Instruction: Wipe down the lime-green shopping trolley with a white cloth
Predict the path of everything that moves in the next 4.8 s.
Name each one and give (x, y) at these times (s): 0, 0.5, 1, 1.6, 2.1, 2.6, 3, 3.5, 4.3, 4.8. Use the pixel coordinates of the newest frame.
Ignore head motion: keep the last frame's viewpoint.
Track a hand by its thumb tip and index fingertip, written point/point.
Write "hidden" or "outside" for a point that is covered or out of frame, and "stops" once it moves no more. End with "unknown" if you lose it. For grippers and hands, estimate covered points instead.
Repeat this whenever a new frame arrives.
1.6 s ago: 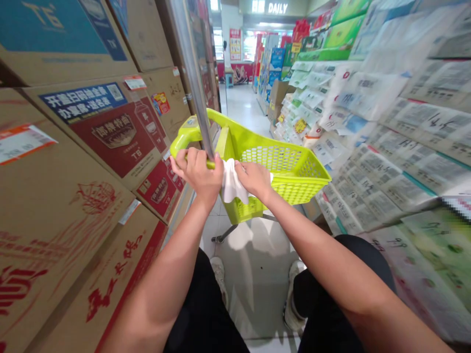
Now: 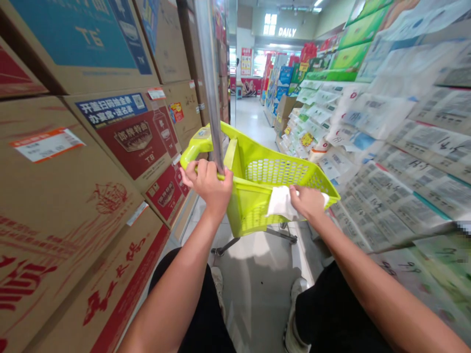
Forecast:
lime-green shopping trolley: (259, 180) (263, 175) (270, 177) (269, 178) (266, 176) (269, 176) (263, 175) (269, 177) stops
white cloth: (283, 202) (262, 195) (259, 196) (281, 197) (286, 195) (284, 194) (281, 196) (291, 202) (296, 192) (301, 191)
left hand: (226, 170)/(223, 175) (233, 176)/(230, 172) (246, 182)/(242, 173) (246, 183)/(242, 174) (238, 177)/(237, 169) (247, 180)/(243, 171) (227, 171)/(225, 168) (238, 171)/(233, 169) (266, 197)/(268, 179) (250, 174)/(240, 155)
right hand: (291, 187)/(292, 191) (268, 178)/(275, 190) (256, 174)/(257, 181) (284, 178)/(287, 189) (294, 179)/(297, 187) (291, 181)/(288, 185) (291, 184)/(294, 190) (298, 186)/(299, 190) (293, 168)/(289, 179) unknown

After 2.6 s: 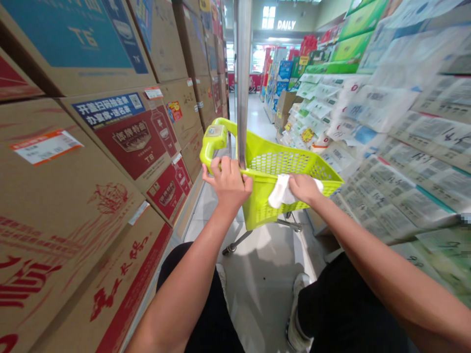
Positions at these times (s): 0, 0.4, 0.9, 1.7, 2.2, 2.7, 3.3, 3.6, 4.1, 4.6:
lime-green shopping trolley: (268, 174) (262, 173) (267, 174) (272, 174) (269, 173) (278, 180) (277, 184) (279, 184) (273, 180) (273, 182)
white cloth: (283, 191) (281, 194) (291, 199) (296, 189) (300, 187) (306, 184) (318, 181) (342, 194) (325, 186) (299, 174)
left hand: (245, 178)/(242, 169) (225, 169)/(223, 166) (236, 169)/(231, 167) (264, 194)/(266, 176) (248, 172)/(238, 153) (241, 172)/(234, 153) (253, 174)/(246, 173) (262, 178)/(251, 182) (260, 177)/(250, 180) (250, 175)/(251, 174)
right hand: (290, 177)/(288, 182) (290, 181)/(294, 187) (298, 183)/(299, 187) (292, 165)/(288, 176) unknown

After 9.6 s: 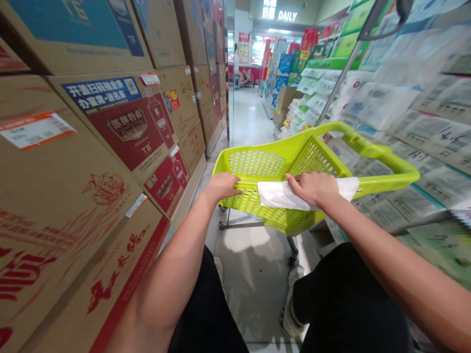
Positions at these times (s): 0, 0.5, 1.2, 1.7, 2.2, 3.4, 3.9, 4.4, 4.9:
lime-green shopping trolley: (287, 180) (292, 176) (303, 177) (303, 179) (300, 177) (304, 175) (301, 175) (298, 176) (304, 176)
white cloth: (294, 193) (286, 200) (294, 207) (331, 197) (296, 200) (312, 197) (336, 193) (312, 198) (292, 206)
left hand: (241, 192)/(234, 187) (266, 205)/(261, 198) (271, 206)/(263, 202) (271, 204)/(260, 202) (265, 199)/(254, 199) (273, 201)/(265, 197) (269, 203)/(258, 200) (266, 201)/(256, 200) (276, 206)/(270, 201)
right hand: (285, 178)/(298, 189) (281, 186)/(290, 191) (286, 188)/(296, 193) (330, 175)/(340, 182) (297, 183)/(309, 189) (308, 187)/(310, 187) (339, 167)/(343, 175) (314, 175)/(328, 184) (278, 188)/(284, 196)

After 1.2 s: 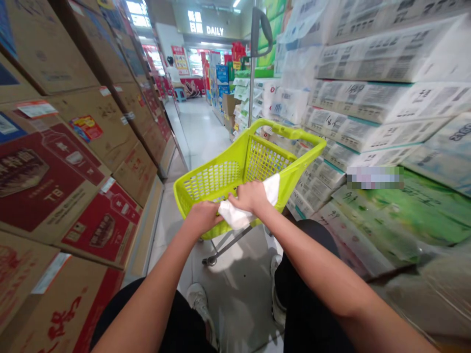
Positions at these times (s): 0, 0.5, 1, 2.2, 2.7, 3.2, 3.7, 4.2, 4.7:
lime-green shopping trolley: (247, 178) (247, 180) (244, 179) (247, 176) (244, 177) (240, 179) (245, 178) (243, 175) (237, 177)
white cloth: (244, 208) (273, 189) (245, 201) (258, 194) (276, 185) (259, 195) (242, 208) (244, 205) (235, 211)
left hand: (224, 214)/(217, 213) (222, 212)/(214, 214) (217, 210)/(208, 212) (225, 209)/(219, 206) (221, 212)/(212, 212) (217, 211)/(209, 213) (227, 213)/(223, 210) (207, 201)/(204, 208) (193, 204)/(191, 213)
right hand: (231, 194)/(244, 194) (266, 171)/(277, 174) (241, 186)/(255, 188) (251, 186)/(255, 185) (270, 162)/(277, 168) (253, 175)/(268, 179) (225, 196)/(235, 200) (236, 198)/(246, 199) (226, 213)/(232, 209)

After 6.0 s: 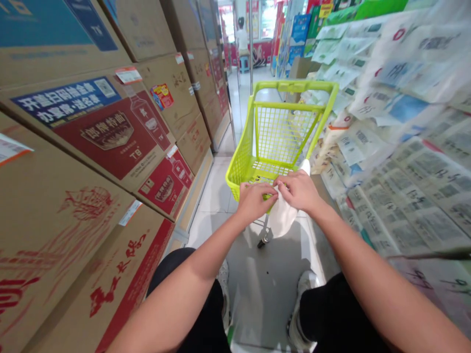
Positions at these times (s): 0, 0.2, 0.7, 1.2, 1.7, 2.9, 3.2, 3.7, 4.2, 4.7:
lime-green shopping trolley: (280, 147) (277, 136) (272, 151) (270, 145) (272, 150) (270, 152) (274, 153) (265, 149) (255, 153) (268, 152)
white cloth: (284, 210) (279, 191) (277, 195) (279, 192) (287, 200) (272, 199) (276, 205) (267, 200) (252, 197) (268, 208)
left hand: (279, 195)/(278, 200) (259, 184)/(259, 187) (235, 170)/(233, 164) (238, 177)/(238, 167) (242, 180)/(244, 173) (231, 178)/(235, 173) (241, 183)/(247, 178) (229, 179)/(235, 173) (216, 175)/(222, 168) (237, 184)/(244, 178)
right hand: (279, 185)/(278, 189) (276, 177)/(277, 184) (275, 195)/(277, 194) (258, 196)/(264, 195) (249, 200)/(254, 196) (262, 204)/(264, 203) (254, 202)/(254, 202) (253, 201)/(251, 202) (256, 203)/(252, 203) (251, 202)/(252, 203)

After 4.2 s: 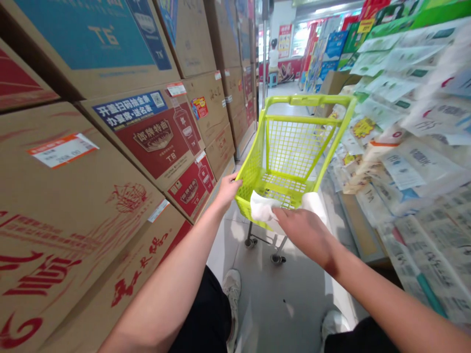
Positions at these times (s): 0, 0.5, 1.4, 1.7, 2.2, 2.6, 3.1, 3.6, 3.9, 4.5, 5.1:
lime-green shopping trolley: (286, 165) (302, 164) (298, 163) (302, 163) (300, 163) (303, 163) (286, 161) (271, 164) (268, 165) (276, 170) (274, 172)
white cloth: (280, 212) (298, 227) (293, 214) (298, 216) (295, 212) (303, 221) (340, 196) (336, 187) (321, 194) (338, 208) (340, 207)
left hand: (243, 184)/(248, 177) (264, 195)/(272, 190) (257, 189)/(261, 177) (259, 189)/(263, 178) (255, 184)/(261, 175) (269, 193)/(268, 183) (272, 189)/(271, 182) (270, 190)/(267, 173) (285, 191)/(277, 180) (272, 184)/(265, 176) (276, 183)/(269, 181)
right hand: (285, 219)/(280, 219) (279, 218)/(279, 218) (290, 217)/(284, 217) (287, 219)/(281, 220) (291, 215)/(285, 216) (284, 210)/(298, 212) (304, 216)/(305, 207) (321, 205)/(315, 211) (334, 181)/(319, 193) (336, 201)/(341, 198) (335, 194)/(327, 197)

